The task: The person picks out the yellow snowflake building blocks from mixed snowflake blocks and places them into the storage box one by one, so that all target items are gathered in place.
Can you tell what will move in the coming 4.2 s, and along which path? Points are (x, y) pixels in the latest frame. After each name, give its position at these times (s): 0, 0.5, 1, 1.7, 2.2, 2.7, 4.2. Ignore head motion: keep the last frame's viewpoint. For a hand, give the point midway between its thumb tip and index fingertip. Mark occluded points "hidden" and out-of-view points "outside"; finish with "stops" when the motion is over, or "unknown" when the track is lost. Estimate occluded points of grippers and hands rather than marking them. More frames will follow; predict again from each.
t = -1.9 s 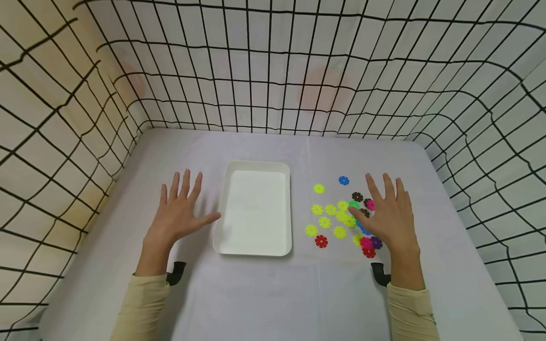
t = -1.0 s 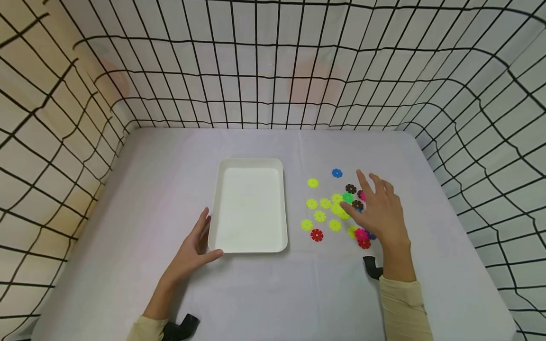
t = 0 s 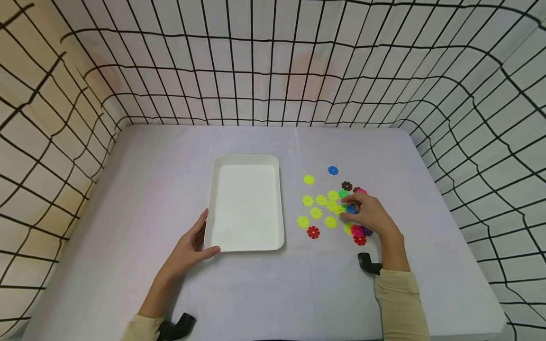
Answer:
yellow snowflake block: (340, 210) (341, 211) (343, 210) (335, 207) (299, 186) (276, 178) (225, 166)
right hand: (344, 209) (343, 213) (344, 212) (336, 209) (302, 188) (278, 179) (229, 167)

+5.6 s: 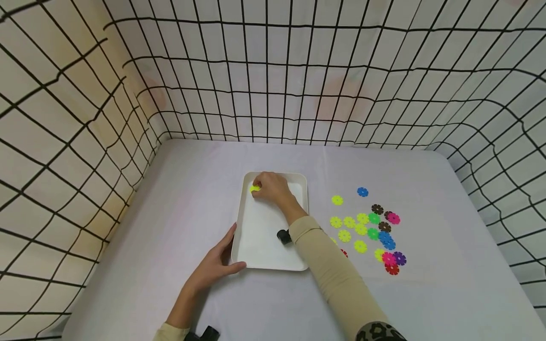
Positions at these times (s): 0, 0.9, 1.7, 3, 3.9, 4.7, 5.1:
right hand: (258, 189) (261, 187) (277, 182) (337, 191) (340, 200) stops

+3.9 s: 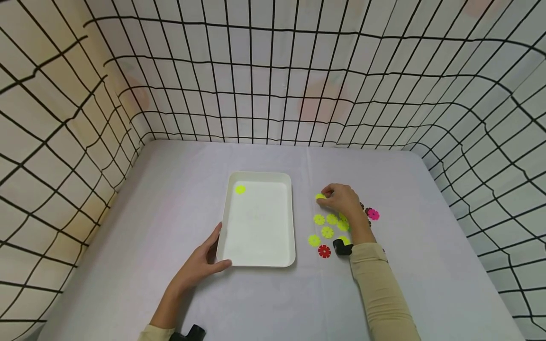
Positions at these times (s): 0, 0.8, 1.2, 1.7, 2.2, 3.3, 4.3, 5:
yellow snowflake block: (321, 197) (320, 197) (321, 197) (320, 197) (316, 194) (294, 180) (266, 181) (250, 183)
right hand: (324, 198) (324, 199) (324, 199) (324, 199) (320, 196) (296, 182) (270, 183) (254, 186)

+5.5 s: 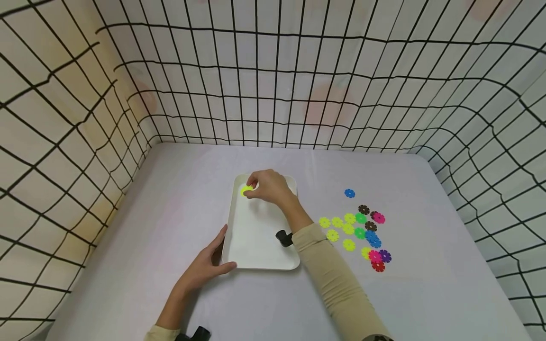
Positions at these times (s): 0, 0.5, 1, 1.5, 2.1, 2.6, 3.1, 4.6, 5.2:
yellow snowflake block: (248, 189) (245, 195) (245, 198) (244, 199) (243, 204) stops
right hand: (251, 190) (249, 196) (249, 200) (248, 201) (247, 205) (248, 202) (249, 200) (286, 192) (307, 200)

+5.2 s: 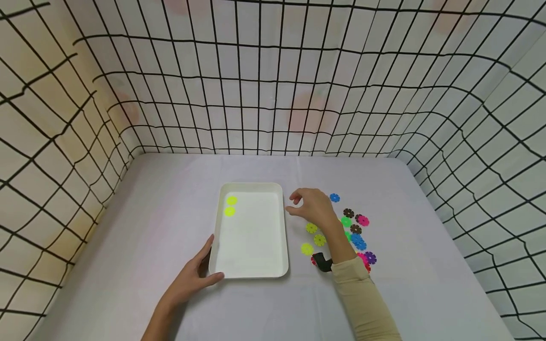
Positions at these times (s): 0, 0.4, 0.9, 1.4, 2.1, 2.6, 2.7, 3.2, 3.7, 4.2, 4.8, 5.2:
yellow snowflake block: (311, 228) (311, 228) (311, 228) (311, 227) (310, 227) (310, 225) (310, 225) (310, 226) (304, 223) (296, 215) (283, 204) (268, 202)
right hand: (292, 205) (303, 214) (310, 222) (314, 227) (313, 229) (314, 228) (314, 229) (313, 227) (307, 224) (299, 217) (286, 206) (271, 204)

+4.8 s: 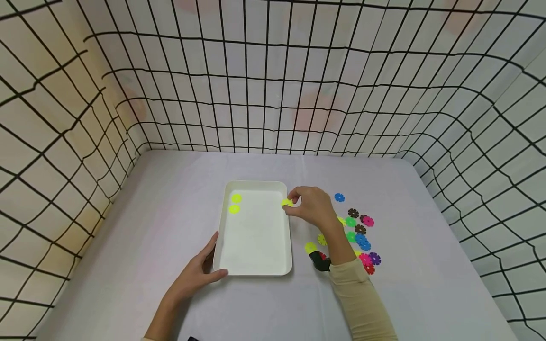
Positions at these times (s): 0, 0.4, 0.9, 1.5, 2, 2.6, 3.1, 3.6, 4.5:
yellow snowflake block: (288, 203) (273, 201) (249, 201) (238, 207) (235, 215) (232, 218) stops
right hand: (290, 205) (276, 203) (253, 203) (241, 207) (240, 214) stops

